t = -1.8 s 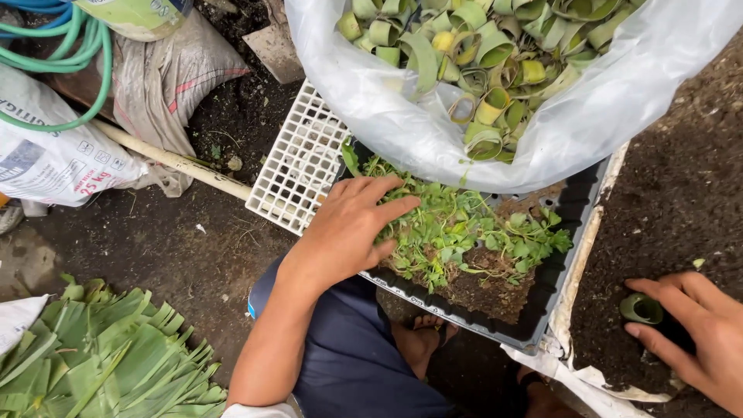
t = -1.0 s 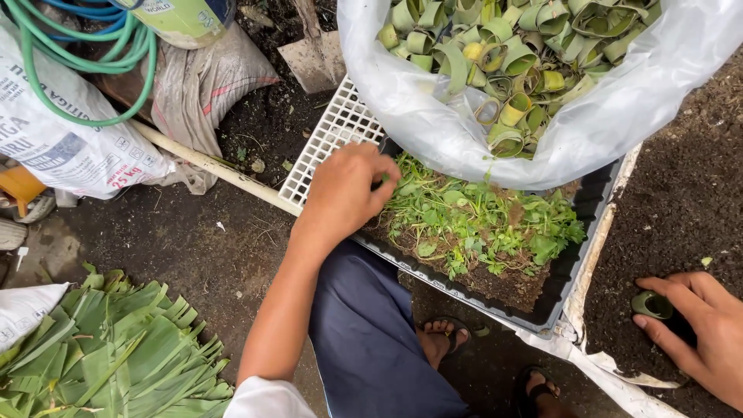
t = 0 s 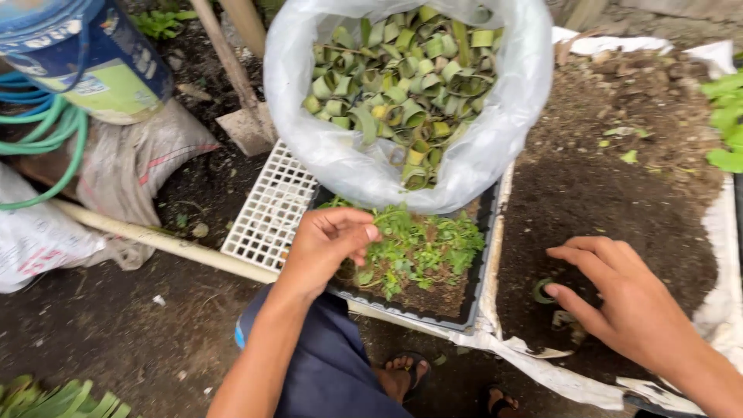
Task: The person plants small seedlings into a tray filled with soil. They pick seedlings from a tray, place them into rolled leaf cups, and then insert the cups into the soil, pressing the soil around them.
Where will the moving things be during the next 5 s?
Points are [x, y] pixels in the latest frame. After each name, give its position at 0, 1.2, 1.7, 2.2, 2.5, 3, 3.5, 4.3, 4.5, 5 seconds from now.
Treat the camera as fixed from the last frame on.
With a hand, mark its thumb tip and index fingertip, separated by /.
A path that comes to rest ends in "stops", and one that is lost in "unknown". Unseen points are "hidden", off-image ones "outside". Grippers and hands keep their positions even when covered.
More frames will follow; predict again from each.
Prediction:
small seedling with root clump: [381, 226] [577, 306] [639, 261] [617, 242] [584, 203] [564, 193] [578, 238] [565, 260] [562, 265] [556, 276]
left hand: [374, 230]/[378, 222] [622, 346]/[615, 280] [660, 269]/[680, 257] [595, 237]/[606, 241] [564, 202]/[569, 205] [547, 193]/[550, 196] [566, 236]/[567, 240] [552, 282]/[553, 283] [561, 278]/[558, 280] [550, 268]/[546, 265]
right hand: [551, 295]/[549, 255] [613, 322]/[597, 309] [690, 277]/[686, 274] [628, 284]/[623, 267] [608, 295]/[607, 291] [655, 243]/[651, 225] [597, 310]/[586, 304] [596, 283]/[600, 248] [601, 286]/[600, 253] [554, 294]/[557, 277]

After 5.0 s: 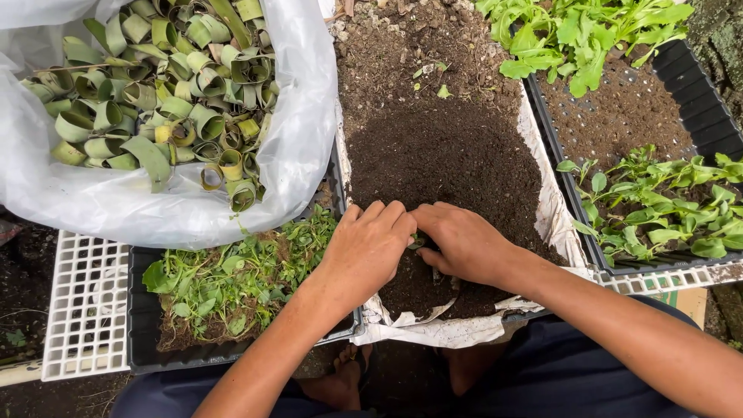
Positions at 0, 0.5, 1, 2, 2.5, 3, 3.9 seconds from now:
small seedling with root clump: [413, 240] [415, 237] [412, 237] hidden hidden [411, 243] [407, 218]
left hand: [405, 235]/[403, 232] [401, 233]/[402, 232] [391, 242]/[401, 231] [390, 241]/[400, 229] [397, 244]/[405, 235] [393, 242]/[401, 236] [395, 228]/[401, 234]
right hand: [423, 254]/[419, 237] [415, 255]/[401, 212] [474, 246]/[462, 219] [437, 246]/[413, 207] [441, 263]/[415, 252] [444, 262]/[417, 245] [437, 258]/[431, 258]

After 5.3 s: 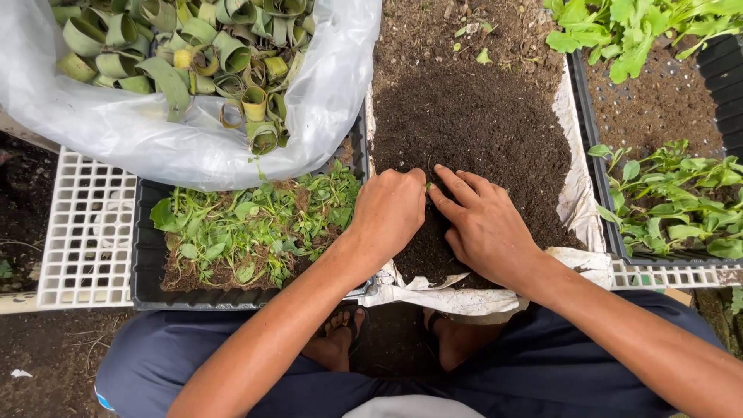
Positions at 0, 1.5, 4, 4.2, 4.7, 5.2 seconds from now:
left hand: [416, 192]/[417, 193] [427, 192]/[435, 187] [705, 130]/[713, 115] [669, 143]/[674, 128] [467, 98]/[463, 72] [103, 10]/[122, 26]
right hand: [460, 232]/[431, 191] [459, 187]/[447, 169] [478, 259]/[467, 234] [471, 300]/[467, 241] [506, 236]/[492, 204] [519, 215]/[502, 202]

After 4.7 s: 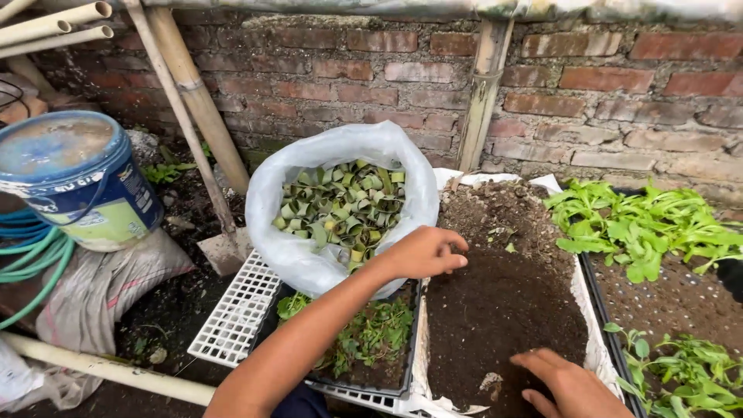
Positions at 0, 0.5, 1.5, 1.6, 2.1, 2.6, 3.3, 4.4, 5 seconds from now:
rolled leaf cup: hidden hidden hidden hidden hidden hidden [487, 320] [465, 372] [482, 318]
left hand: [465, 262]/[469, 251] [296, 203]/[300, 210] [300, 227]/[304, 225] [299, 214]/[308, 212] [320, 201]/[312, 170] [315, 218]/[320, 220] [464, 318]/[475, 318] [393, 284]/[401, 276] [332, 253]/[338, 249]
right hand: [523, 392]/[511, 359] [513, 355]/[507, 348] [529, 383]/[510, 361] [529, 391]/[512, 366] [566, 399]/[551, 375] unknown

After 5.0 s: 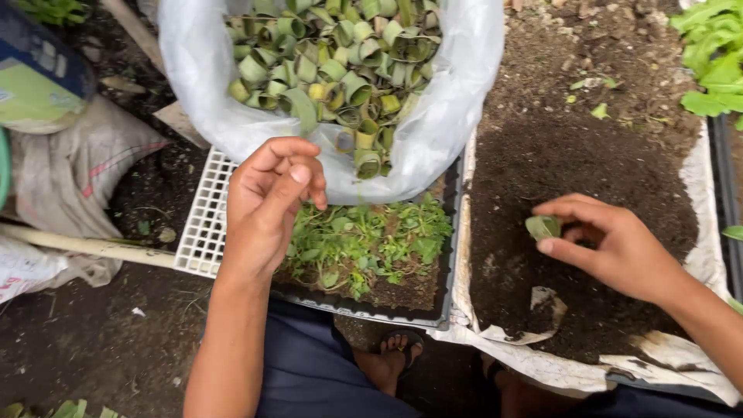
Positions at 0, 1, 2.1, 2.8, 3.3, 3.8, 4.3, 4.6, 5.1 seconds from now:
rolled leaf cup: [542, 228] [507, 256] stops
small seedling with broad leaf: hidden hidden [264, 180] [564, 222] [525, 233] [522, 229] [514, 228] [512, 225] [511, 223]
left hand: [310, 167]/[320, 155] [316, 200]/[319, 189] [282, 199]/[281, 194] [591, 236]/[587, 233] [532, 244]/[529, 245] [523, 243]/[521, 244] [515, 242]/[510, 243] [510, 240]/[508, 241] [506, 237]/[504, 239]
right hand: [540, 252]/[527, 221] [532, 276]/[520, 244] [527, 284]/[513, 256] [610, 249]/[572, 265] [513, 272]/[513, 249] [562, 243]/[561, 208] [586, 231]/[571, 207] [562, 243]/[548, 234] [538, 255]/[522, 219]

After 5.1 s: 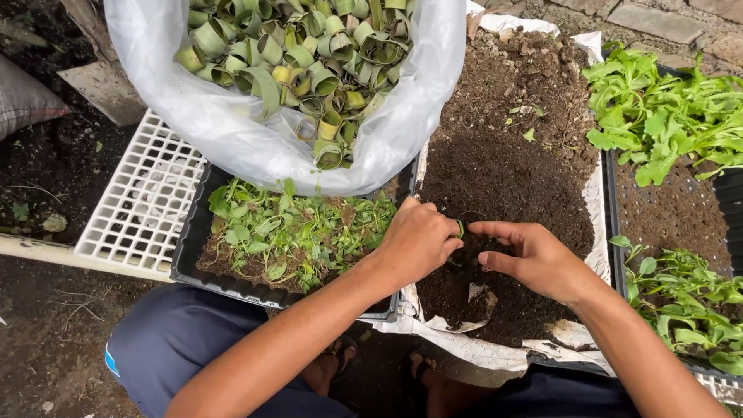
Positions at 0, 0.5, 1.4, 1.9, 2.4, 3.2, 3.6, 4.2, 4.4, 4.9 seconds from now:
rolled leaf cup: [455, 255] [455, 255] [455, 255] [455, 255] [455, 255] [455, 255] [455, 255] [455, 255] [464, 243] [468, 259]
left hand: [455, 242]/[453, 244] [460, 245]/[450, 249] [454, 249]/[454, 246] [454, 243]/[455, 242] [452, 243]/[452, 241] [452, 246]/[448, 246] [451, 245]/[452, 244] [453, 244]/[459, 242] [456, 236]/[461, 237] [470, 246]/[470, 256]
right hand: [483, 259]/[469, 227] [486, 287]/[459, 256] [526, 294]/[512, 284] [481, 261]/[470, 227] [474, 291]/[456, 258] [484, 276]/[482, 261] [473, 275]/[464, 259] [478, 252]/[472, 234] [498, 231]/[475, 222] [472, 249]/[455, 237]

